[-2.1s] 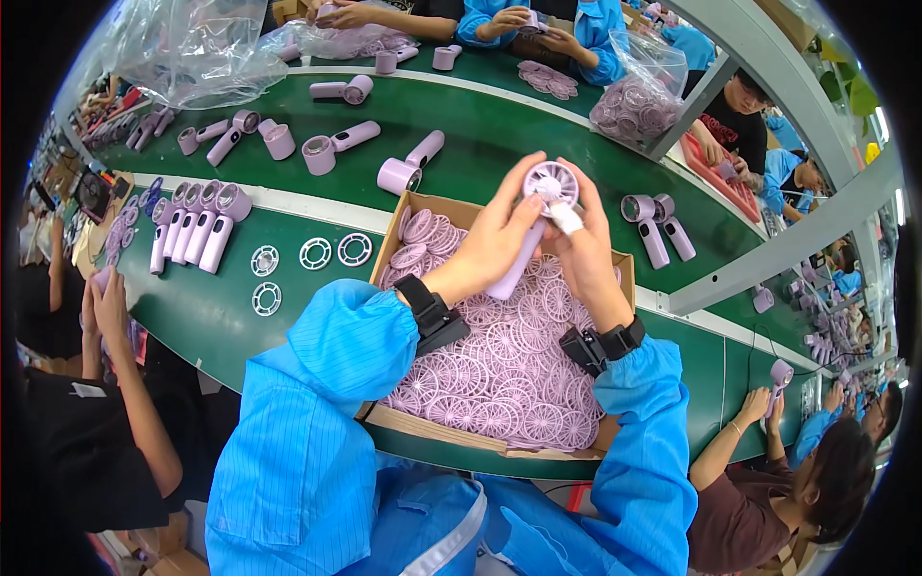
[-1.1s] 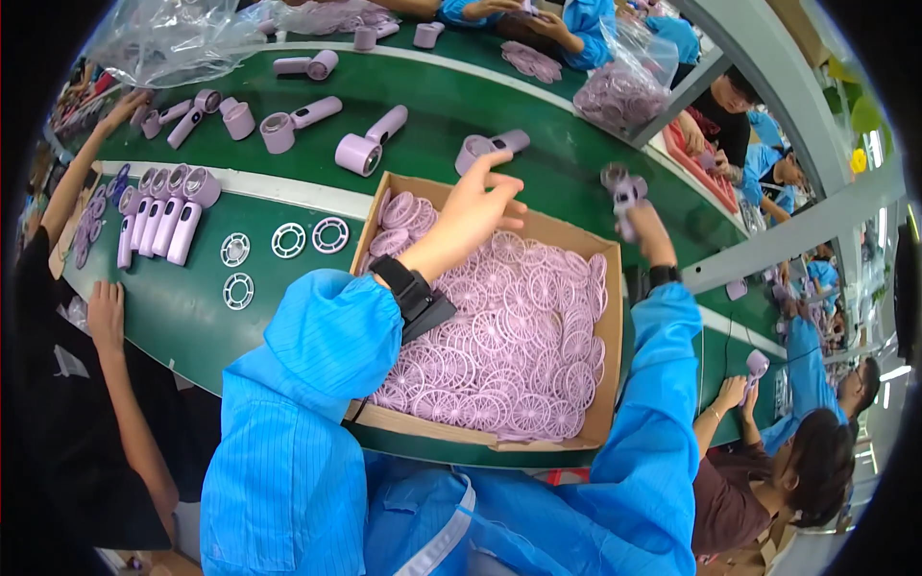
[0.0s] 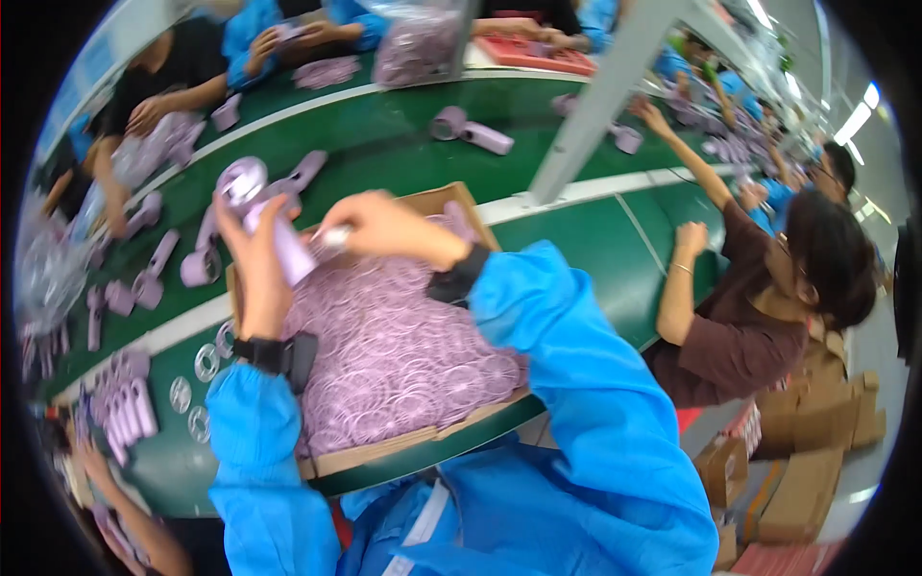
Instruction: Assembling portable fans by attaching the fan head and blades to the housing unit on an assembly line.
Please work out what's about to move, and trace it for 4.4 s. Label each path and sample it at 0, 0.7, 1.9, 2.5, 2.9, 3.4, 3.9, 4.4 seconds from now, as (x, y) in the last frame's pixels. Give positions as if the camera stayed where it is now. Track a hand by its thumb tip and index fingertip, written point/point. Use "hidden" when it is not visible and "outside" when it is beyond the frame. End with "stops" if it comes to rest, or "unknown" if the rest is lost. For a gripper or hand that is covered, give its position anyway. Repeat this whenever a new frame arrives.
lilac handheld fan: (264, 216) (236, 230) (266, 236) (263, 244) (250, 267) (258, 273) (216, 240) (199, 252)
lilac handheld fan: (470, 130) (470, 130) (470, 130) (470, 130) (470, 130) (470, 130) (411, 141) (329, 153)
round lilac fan grille: (331, 240) (343, 198) (330, 180) (332, 180) (330, 176) (349, 191) hidden hidden
left hand: (281, 196)/(225, 186) (316, 208)/(243, 164) (354, 222)/(296, 168) (360, 227)/(305, 170) (345, 220)/(309, 172) (327, 202)/(326, 166) (282, 195)/(269, 185) (305, 184)/(325, 180)
right hand: (332, 237)/(324, 234) (353, 187)/(334, 184) (347, 208)/(330, 172) (351, 213)/(326, 182) (335, 197)/(315, 155) (365, 163)/(347, 150) (432, 137)/(423, 130) (361, 146)/(365, 152)

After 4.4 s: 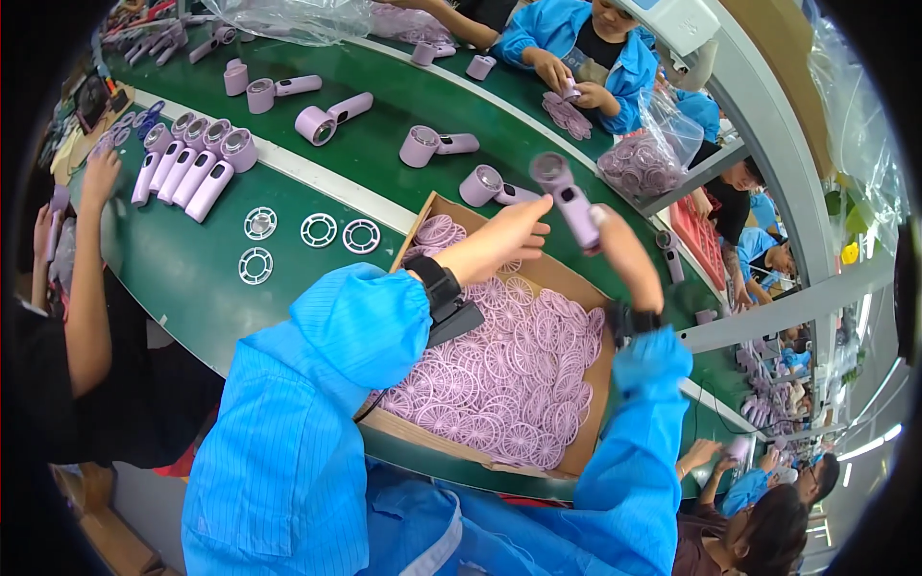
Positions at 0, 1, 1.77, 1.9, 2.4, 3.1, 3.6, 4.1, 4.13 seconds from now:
lilac handheld fan: (566, 197) (519, 190) (560, 235) (564, 235) (561, 254) (561, 261) (559, 276) (530, 217) (531, 210)
round lilac fan grille: hidden (504, 308) (576, 261) (576, 263) (571, 242) (574, 238) (572, 252) hidden hidden
left hand: (549, 206)/(551, 213) (535, 197)/(487, 148) (566, 258)/(553, 152) (572, 263)/(562, 162) (548, 261)/(559, 193) (561, 268)/(566, 201) (569, 260)/(576, 222) (530, 221)/(507, 190) (531, 224)/(511, 193)
right hand: (589, 217)/(582, 219) (521, 299)/(513, 282) (598, 264)/(575, 242) (602, 268)/(567, 247) (559, 266)/(577, 242) (569, 262)/(581, 237) (585, 253)/(595, 223) (636, 244)/(629, 228) (642, 247)/(636, 235)

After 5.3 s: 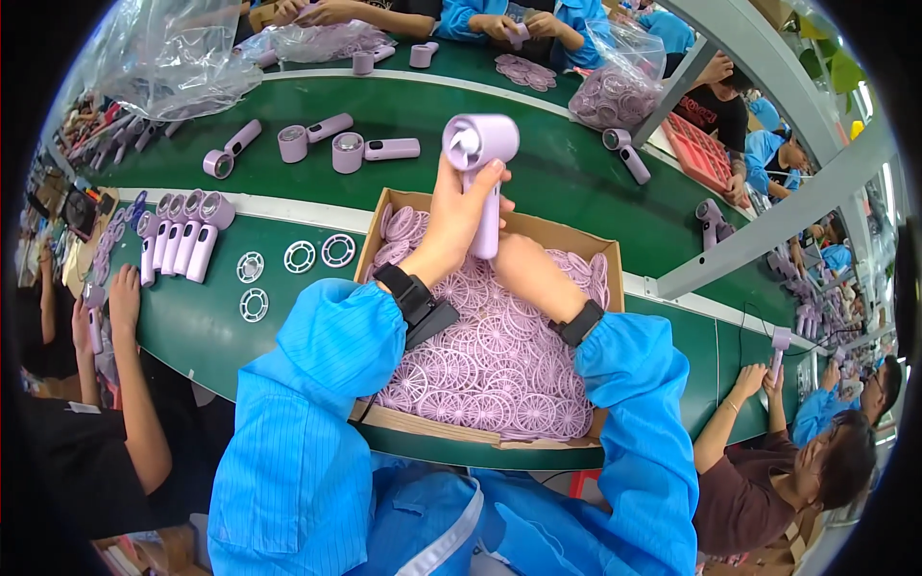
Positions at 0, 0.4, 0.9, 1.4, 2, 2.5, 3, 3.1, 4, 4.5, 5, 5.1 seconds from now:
lilac handheld fan: (483, 176) (478, 174) (478, 176) (483, 175) (524, 207) (526, 213) (519, 209) (525, 217) (498, 148) stops
lilac handheld fan: (625, 153) (625, 153) (625, 153) (625, 153) (625, 153) (625, 153) (625, 153) (625, 153) (594, 128) (458, 166) (470, 180) (469, 184)
left hand: (502, 170)/(462, 138) (515, 186)/(453, 109) (515, 189)/(479, 117) (519, 191)/(479, 120) (518, 221)/(510, 146) (527, 220)/(519, 151) (516, 192)/(522, 153) (523, 195)/(529, 159) (518, 204)/(528, 180) (477, 171)/(476, 169) (487, 179)/(442, 133) (488, 181)/(440, 134)
right hand: (495, 263)/(489, 247) (550, 185)/(545, 172) (567, 202)/(524, 191) (561, 199)/(527, 182) (527, 212)/(539, 177) (533, 210)/(535, 179) (551, 178)/(538, 155) (553, 174)/(543, 153) (580, 146)/(584, 140) (476, 248)/(485, 221) (488, 252)/(482, 235) (495, 235)/(490, 221)

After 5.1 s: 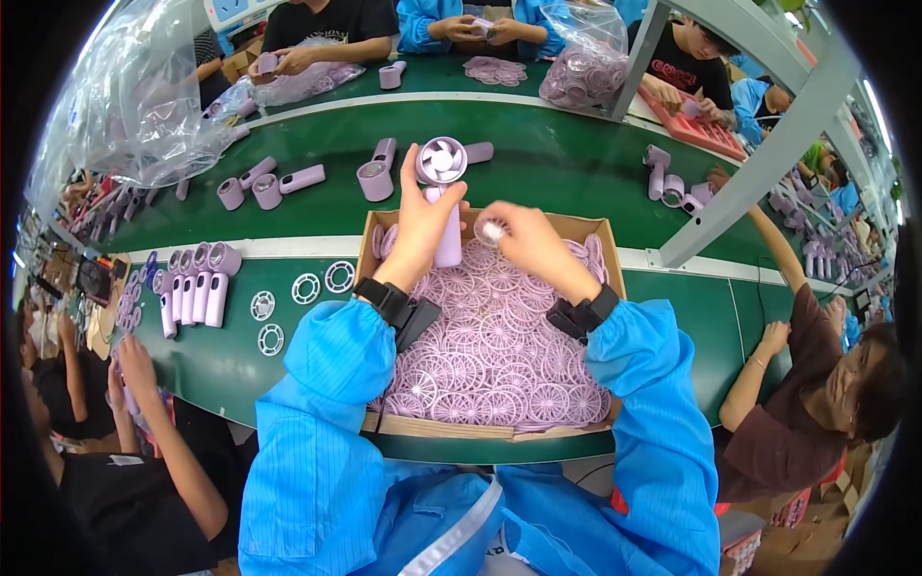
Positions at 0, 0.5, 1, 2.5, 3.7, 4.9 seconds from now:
lilac handheld fan: (442, 194) (454, 197) (463, 194) (455, 193) (489, 192) (497, 217)
round lilac fan grille: (491, 229) (484, 193) hidden (507, 202) (504, 187) (511, 197)
left hand: (465, 187)/(415, 151) (464, 195)/(433, 151) (471, 187)/(449, 160) (490, 195)/(440, 158) (497, 214)/(473, 153) (498, 197)/(507, 169)
right hand: (486, 237)/(480, 225) (489, 197)/(490, 181) (489, 222)/(486, 186) (515, 213)/(509, 184) (509, 216)/(503, 185) (523, 183)/(512, 169)

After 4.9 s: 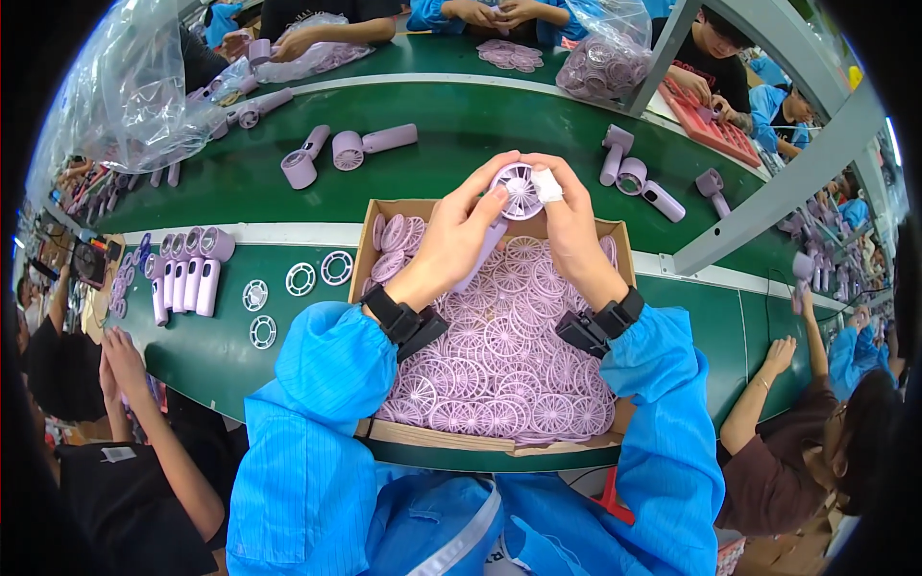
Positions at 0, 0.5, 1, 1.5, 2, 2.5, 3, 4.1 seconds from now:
lilac handheld fan: (501, 219) (504, 221) (495, 217) (410, 134) stops
lilac handheld fan: (648, 189) (648, 189) (648, 189) (630, 185) (468, 183) (461, 189) (462, 183) (495, 208)
round lilac fan grille: (517, 192) (515, 180) (494, 173) hidden hidden hidden hidden hidden
round lilac fan grille: hidden hidden hidden hidden hidden (524, 200) (534, 204) (510, 178)
left hand: (502, 192)/(515, 160) (494, 197)/(502, 156) (490, 190)/(500, 160) (486, 188)/(493, 170) (497, 183)/(470, 154) (504, 192)/(449, 123) (506, 197)/(450, 117) (508, 215)/(479, 145)
right hand: (532, 176)/(520, 160) (523, 183)/(513, 160) (516, 196)/(514, 159) (639, 200)/(643, 184) (535, 247)/(525, 231) (530, 197)/(521, 173) (564, 197)/(527, 189) (514, 212)/(513, 174)

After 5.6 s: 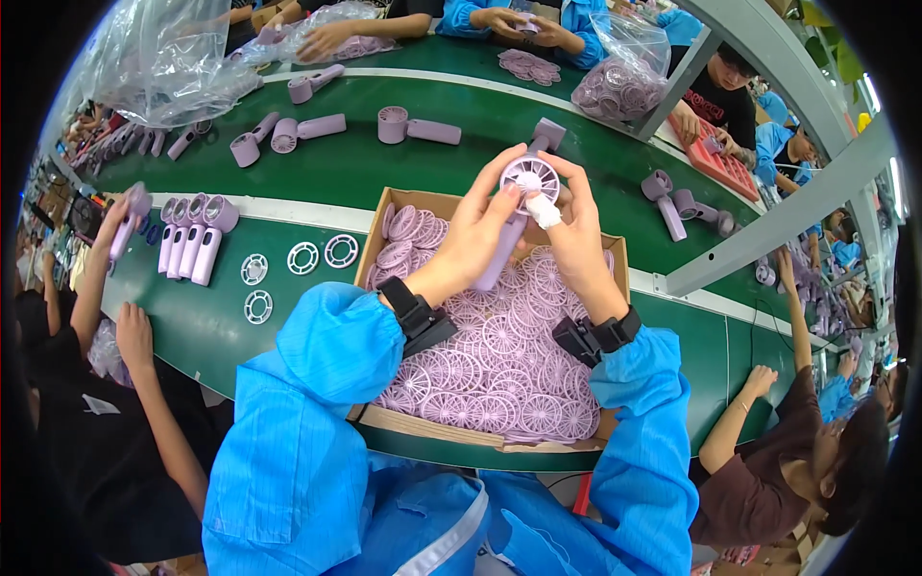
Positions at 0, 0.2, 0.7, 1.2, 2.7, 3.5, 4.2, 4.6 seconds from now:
lilac handheld fan: (516, 216) (528, 223) (472, 165) (462, 174) (423, 169) stops
lilac handheld fan: (545, 140) (545, 140) (525, 132) (513, 114) (499, 195) (491, 202) (518, 214) (517, 214)
round lilac fan grille: (529, 183) (545, 197) hidden hidden hidden hidden hidden hidden
round lilac fan grille: hidden hidden hidden hidden (541, 207) (552, 191) (540, 194) (540, 194)
left hand: (518, 193)/(518, 153) (530, 201)/(542, 168) (481, 175)/(463, 150) (496, 174)/(509, 172) (527, 211)/(485, 117) (512, 203)/(475, 141) (533, 230)/(510, 156) (534, 229)/(511, 155)
right hand: (535, 196)/(533, 163) (561, 185)/(554, 165) (523, 151)/(521, 149) (536, 141)/(528, 137) (546, 208)/(541, 189) (538, 219)/(545, 181) (540, 225)/(543, 186) (540, 224)/(543, 189)

